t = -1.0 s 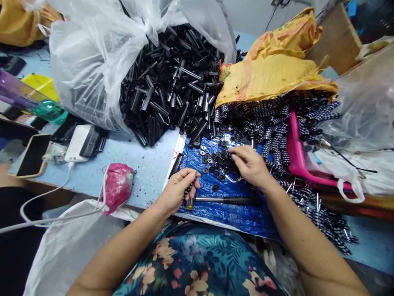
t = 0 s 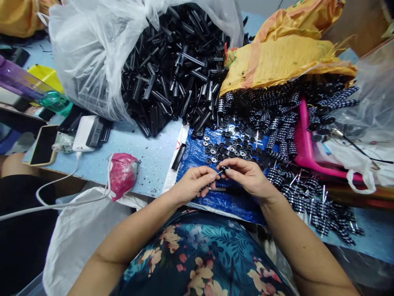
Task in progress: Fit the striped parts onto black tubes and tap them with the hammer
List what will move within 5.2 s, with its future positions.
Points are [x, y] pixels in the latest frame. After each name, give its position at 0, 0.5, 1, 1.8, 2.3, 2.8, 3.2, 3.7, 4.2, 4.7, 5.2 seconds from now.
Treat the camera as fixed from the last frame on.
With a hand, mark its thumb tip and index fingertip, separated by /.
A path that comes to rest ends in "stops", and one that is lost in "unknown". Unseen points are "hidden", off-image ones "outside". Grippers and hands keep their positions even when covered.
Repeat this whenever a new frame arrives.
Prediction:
small hammer with yellow tip: [220, 190] [220, 190] [220, 190] [220, 190] [220, 190] [220, 190] [220, 190] [220, 190] [220, 190] [220, 190] [227, 172]
black plastic tube: [179, 156] [179, 156] [179, 156] [179, 156] [179, 156] [179, 156] [179, 153] [211, 169] [211, 173] [213, 191] [187, 171]
black-and-white striped roller: [206, 185] [206, 180] [208, 183] [197, 181] [209, 189] [214, 195] [214, 182] [218, 186] [226, 194] [218, 192] [180, 174]
small black round cap: hidden hidden hidden [219, 162] [219, 178] hidden hidden hidden hidden hidden hidden
left hand: [218, 174]/[219, 180] [218, 177]/[218, 173] [222, 180]/[218, 180] [205, 168]/[206, 171] [218, 183]/[216, 187] [224, 184]/[221, 182] [179, 156]/[174, 155] [217, 173]/[210, 171] [215, 168]/[217, 176] [222, 182]/[218, 182] [191, 178]/[186, 175]
right hand: [225, 172]/[219, 165] [231, 169]/[226, 165] [221, 178]/[218, 172] [220, 166]/[217, 157] [221, 182]/[217, 173] [205, 212]/[218, 175] [220, 204]/[208, 172] [209, 201]/[226, 167] [215, 211]/[237, 175] [209, 208]/[224, 175] [226, 183]/[221, 177]

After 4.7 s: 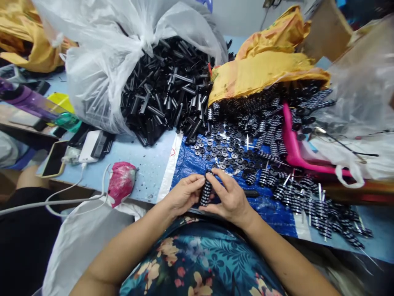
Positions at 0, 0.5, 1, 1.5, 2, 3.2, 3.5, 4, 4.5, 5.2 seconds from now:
small hammer with yellow tip: [246, 194] [214, 176] [193, 198] [213, 191] [216, 188] [216, 188] [216, 188] [216, 188] [216, 188] [202, 178]
black plastic tube: [201, 192] [180, 176] [179, 174] hidden hidden hidden hidden hidden hidden hidden
black-and-white striped roller: [206, 192] [174, 178] hidden hidden hidden hidden hidden hidden hidden hidden
black plastic tube: hidden hidden hidden hidden [196, 134] [198, 167] [211, 169] [201, 166] [196, 187] [174, 173]
black-and-white striped roller: hidden hidden hidden hidden hidden [233, 172] [222, 167] [204, 184] [200, 188] hidden
left hand: [208, 181]/[207, 183] [183, 182]/[179, 180] [183, 180]/[178, 177] [173, 168]/[174, 169] [197, 129]/[192, 131] [205, 161]/[203, 160] [225, 176]/[218, 172] [199, 163]/[207, 172] [205, 178]/[207, 177] [182, 180]/[176, 177]
right hand: [200, 209]/[209, 175] [215, 184]/[211, 179] [197, 199]/[190, 193] [204, 189]/[204, 183] [263, 139]/[268, 138] [240, 152]/[226, 157] [233, 158]/[218, 157] [202, 197]/[212, 167] [199, 200]/[205, 171] [201, 183]/[197, 177]

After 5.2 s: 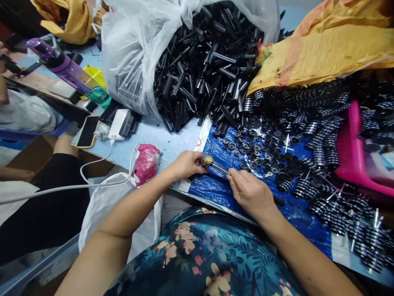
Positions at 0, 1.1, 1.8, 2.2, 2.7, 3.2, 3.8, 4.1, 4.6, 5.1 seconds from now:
small hammer with yellow tip: [233, 174] [251, 189] [251, 189] [251, 189] [251, 189] [251, 189] [251, 189] [246, 188] [235, 193] [246, 188]
black plastic tube: hidden hidden [235, 122] [204, 146] [236, 163] [239, 164] [234, 181] [209, 162] [209, 163] [146, 203]
black-and-white striped roller: hidden hidden [333, 129] [260, 174] [256, 175] [245, 181] [240, 182] [202, 164] [200, 171] [134, 208]
left hand: [208, 172]/[202, 167] [232, 120]/[230, 124] [235, 117]/[232, 120] [204, 153]/[203, 156] [248, 169]/[241, 166] [244, 164]/[240, 172] [243, 172]/[237, 173] [211, 167]/[210, 163] [212, 171]/[204, 165] [152, 213]/[159, 200]
right hand: [232, 179]/[227, 172] [308, 126]/[308, 128] [349, 133]/[352, 131] [274, 151]/[252, 157] [271, 157]/[252, 159] [234, 196]/[263, 165] [228, 207]/[254, 166] [246, 190]/[242, 184] [232, 192]/[225, 183] [240, 190]/[240, 185]

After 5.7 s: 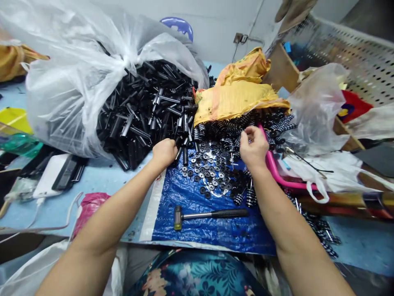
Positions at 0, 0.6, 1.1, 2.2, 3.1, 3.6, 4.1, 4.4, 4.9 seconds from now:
small hammer with yellow tip: [208, 215] [208, 215] [208, 215] [208, 215] [208, 215] [207, 218] [194, 211] [185, 229] [207, 217]
black plastic tube: [177, 148] [171, 176] [188, 174] [185, 194] [189, 220] [167, 198] [167, 200] [165, 201] outside
black-and-white striped roller: hidden hidden [208, 185] [213, 200] [197, 212] [164, 202] [162, 208] [161, 211] hidden
left hand: [175, 146]/[175, 150] [179, 169]/[172, 175] [199, 176]/[192, 176] [192, 196]/[193, 200] [196, 203]/[198, 198] [178, 201]/[175, 197] [173, 208]/[165, 204] [171, 205]/[165, 201] [162, 191]/[163, 191]
right hand: [241, 134]/[243, 130] [232, 141]/[233, 136] [214, 193]/[210, 185] [218, 183]/[204, 183] [194, 229]/[205, 205] [203, 220]/[198, 209] [192, 217]/[187, 208] [184, 232]/[178, 224] [197, 216]/[197, 209]

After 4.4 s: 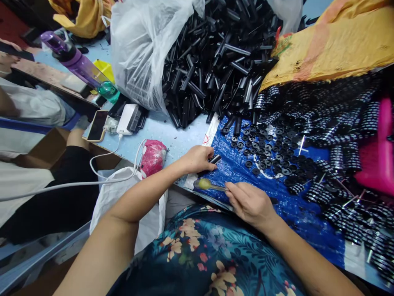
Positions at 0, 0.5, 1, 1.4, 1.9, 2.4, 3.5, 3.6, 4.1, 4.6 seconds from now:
small hammer with yellow tip: [229, 191] [253, 190] [258, 189] [258, 189] [258, 189] [258, 189] [247, 176] [248, 186] [254, 190] [255, 190]
black plastic tube: [214, 160] [150, 206] hidden hidden hidden hidden hidden hidden hidden hidden
black plastic tube: hidden hidden [231, 118] [230, 140] [249, 167] [249, 161] [214, 162] [217, 162] [155, 193] hidden
black-and-white striped roller: hidden hidden hidden [273, 163] [264, 167] [260, 178] [210, 171] [207, 170] [140, 198] hidden
left hand: [215, 167]/[210, 162] [216, 149]/[214, 151] [232, 124]/[230, 126] [240, 137]/[236, 139] [267, 180]/[257, 170] [251, 160]/[251, 172] [219, 171]/[212, 166] [219, 172]/[211, 166] [156, 201]/[160, 193] [236, 117]/[235, 122]
right hand: [228, 193]/[223, 184] [242, 185]/[242, 179] [276, 119]/[266, 118] [285, 145]/[263, 147] [282, 157]/[257, 155] [244, 194]/[283, 164] [247, 181]/[244, 174] [244, 189]/[240, 178] [251, 192]/[249, 186] [266, 170]/[262, 168]

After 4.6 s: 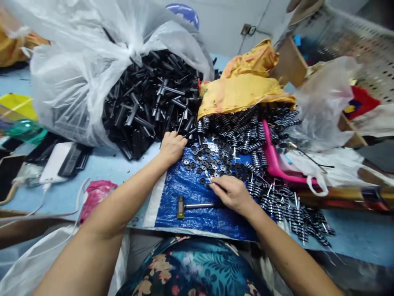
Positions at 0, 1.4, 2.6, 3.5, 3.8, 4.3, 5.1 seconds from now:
black-and-white striped roller: hidden [179, 187] [182, 188] [191, 199] [192, 199] [195, 199] [199, 197]
left hand: [185, 142]/[185, 147] [182, 170]/[184, 175] [189, 175]/[189, 178] [200, 193]/[201, 194] [202, 196]/[200, 193] [204, 197]/[200, 197] [170, 165]/[168, 165]
right hand: [213, 185]/[211, 184] [218, 148]/[216, 145] [205, 141]/[203, 141] [208, 189]/[205, 182] [207, 195]/[204, 186] [208, 191]/[204, 185] [195, 215]/[201, 182]

